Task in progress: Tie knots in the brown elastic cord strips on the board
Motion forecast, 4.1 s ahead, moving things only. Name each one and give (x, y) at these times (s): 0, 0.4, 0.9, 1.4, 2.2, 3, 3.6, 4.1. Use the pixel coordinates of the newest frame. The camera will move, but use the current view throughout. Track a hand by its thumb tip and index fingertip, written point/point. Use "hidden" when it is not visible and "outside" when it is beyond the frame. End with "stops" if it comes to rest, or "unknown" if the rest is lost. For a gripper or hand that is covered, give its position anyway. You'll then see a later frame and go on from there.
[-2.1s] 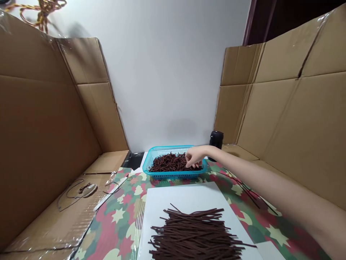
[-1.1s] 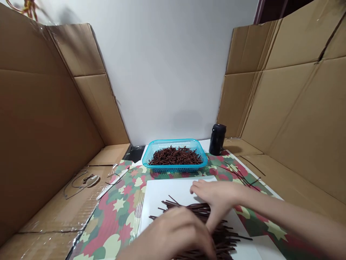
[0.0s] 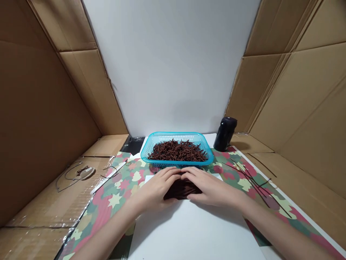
pile of brown elastic cord strips: (182, 188) (181, 183) (176, 180) stops
brown elastic cord strip: hidden hidden hidden hidden hidden (175, 187) (174, 187) (175, 196)
left hand: (179, 199)/(183, 181) (178, 196)/(179, 198) (178, 194)/(180, 194) (180, 192)/(181, 191) (177, 188)/(178, 189) (184, 200)/(183, 201) (185, 201)/(183, 205) (185, 209)/(185, 207)
right hand: (190, 197)/(181, 182) (190, 194)/(191, 196) (191, 188)/(191, 192) (192, 186)/(193, 190) (189, 193)/(193, 196) (184, 201)/(188, 203) (186, 202)/(192, 205) (191, 213)/(193, 212)

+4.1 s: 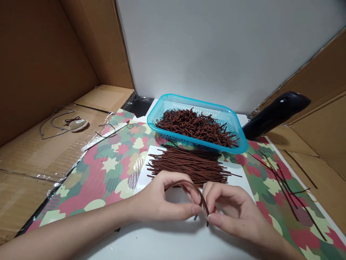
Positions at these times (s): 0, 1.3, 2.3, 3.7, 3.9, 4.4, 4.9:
brown elastic cord strip: (197, 188) (214, 196) (240, 173) (214, 199) (219, 190) (205, 183) (200, 182)
brown elastic cord strip: (186, 186) (199, 195) (207, 200) hidden hidden hidden hidden
left hand: (202, 210)/(200, 206) (198, 200)/(193, 196) (199, 209)/(195, 203) (194, 192)/(206, 188) (205, 206)/(206, 215) (185, 185)/(174, 193) (182, 172)/(176, 179)
right hand: (209, 218)/(211, 216) (231, 210)/(234, 209) (262, 184)/(259, 189) (238, 222)/(233, 211) (242, 208)/(239, 201) (237, 191)/(230, 188) (230, 207)/(226, 206)

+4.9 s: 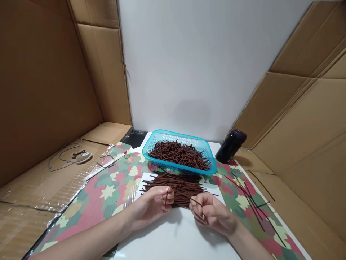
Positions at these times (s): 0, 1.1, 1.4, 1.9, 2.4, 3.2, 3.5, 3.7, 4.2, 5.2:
brown elastic cord strip: (183, 196) (181, 199) (178, 206) (179, 204) (177, 204) (182, 204) (181, 201) (181, 201) (180, 197) (179, 223)
left hand: (170, 189)/(167, 196) (172, 199)/(167, 206) (171, 200)/(177, 204) (179, 201)/(180, 201) (180, 199)/(180, 201) (179, 201)/(182, 206) (174, 200)/(180, 201) (174, 200)/(180, 201) (177, 196)/(177, 200) (172, 226)/(174, 213)
right hand: (202, 212)/(201, 213) (206, 208)/(206, 208) (192, 211)/(192, 213) (180, 209)/(184, 205) (178, 207)/(182, 206) (185, 204)/(184, 200) (190, 198)/(187, 195) (191, 199)/(187, 195) (189, 204)/(184, 199) (189, 220)/(196, 221)

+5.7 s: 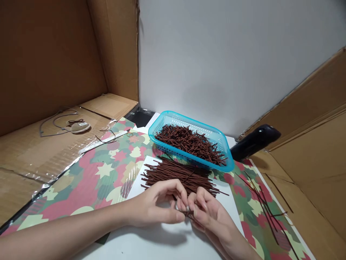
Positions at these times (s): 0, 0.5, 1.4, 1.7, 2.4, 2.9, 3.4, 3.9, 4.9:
brown elastic cord strip: (187, 212) (187, 216) (188, 205) (188, 217) (190, 226) hidden hidden hidden hidden
left hand: (185, 221)/(186, 208) (186, 226)/(184, 214) (192, 219)/(180, 195) (191, 222)/(181, 198) (189, 230)/(182, 204) (185, 200)/(180, 195) (181, 187)/(176, 189) (181, 196)/(182, 197) (184, 189)/(183, 194)
right hand: (197, 211)/(205, 212) (195, 212)/(203, 216) (192, 205)/(188, 209) (190, 217)/(187, 215) (195, 230)/(191, 222) outside (196, 192)/(194, 186) (191, 199)/(188, 202) (203, 193)/(198, 183)

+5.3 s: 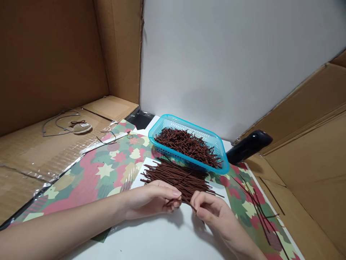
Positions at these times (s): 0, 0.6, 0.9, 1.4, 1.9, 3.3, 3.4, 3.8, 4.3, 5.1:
brown elastic cord strip: (189, 204) (197, 198) (197, 195) (188, 208) (186, 209) (188, 207) (189, 206) (187, 202) (189, 203) (185, 227)
left hand: (182, 198)/(177, 205) (179, 185)/(175, 190) (178, 188)/(176, 194) (179, 194)/(176, 199) (185, 201)/(184, 202) (190, 207)/(189, 207) (189, 204)/(190, 207) (182, 200)/(188, 204) (189, 206)/(184, 206) (175, 229)/(177, 229)
right hand: (198, 209)/(197, 215) (219, 216)/(216, 221) (228, 213)/(222, 214) (204, 207)/(202, 213) (194, 210)/(193, 208) (189, 208)/(197, 207) (190, 206)/(196, 205) (195, 199)/(195, 194) (193, 210)/(201, 212) (202, 226)/(205, 221)

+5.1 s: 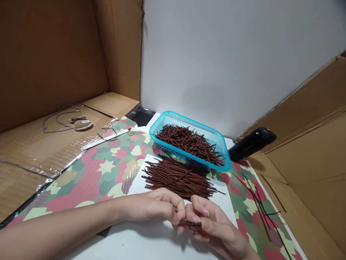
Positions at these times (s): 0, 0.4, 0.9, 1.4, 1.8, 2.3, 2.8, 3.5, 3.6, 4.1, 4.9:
brown elastic cord strip: (187, 223) (185, 211) (184, 215) (187, 202) (187, 210) (184, 221) (186, 215) (184, 221) (184, 217) (186, 208) (183, 212)
left hand: (176, 225)/(178, 225) (185, 232)/(190, 205) (182, 225)/(183, 218) (189, 207)/(181, 203) (183, 222)/(188, 216) (175, 228)/(182, 224) (187, 217)/(185, 209) (178, 228)/(183, 217) (179, 228)/(184, 211) (187, 210)/(183, 187) (181, 223)/(186, 195)
right hand: (204, 222)/(206, 217) (194, 204)/(201, 207) (191, 209)/(197, 210) (190, 203)/(189, 209) (189, 213)/(187, 218) (192, 221)/(189, 224) (187, 217)/(184, 220) (192, 229)/(193, 234) (195, 220)/(191, 225) (189, 206)/(191, 216) (191, 217)/(192, 224)

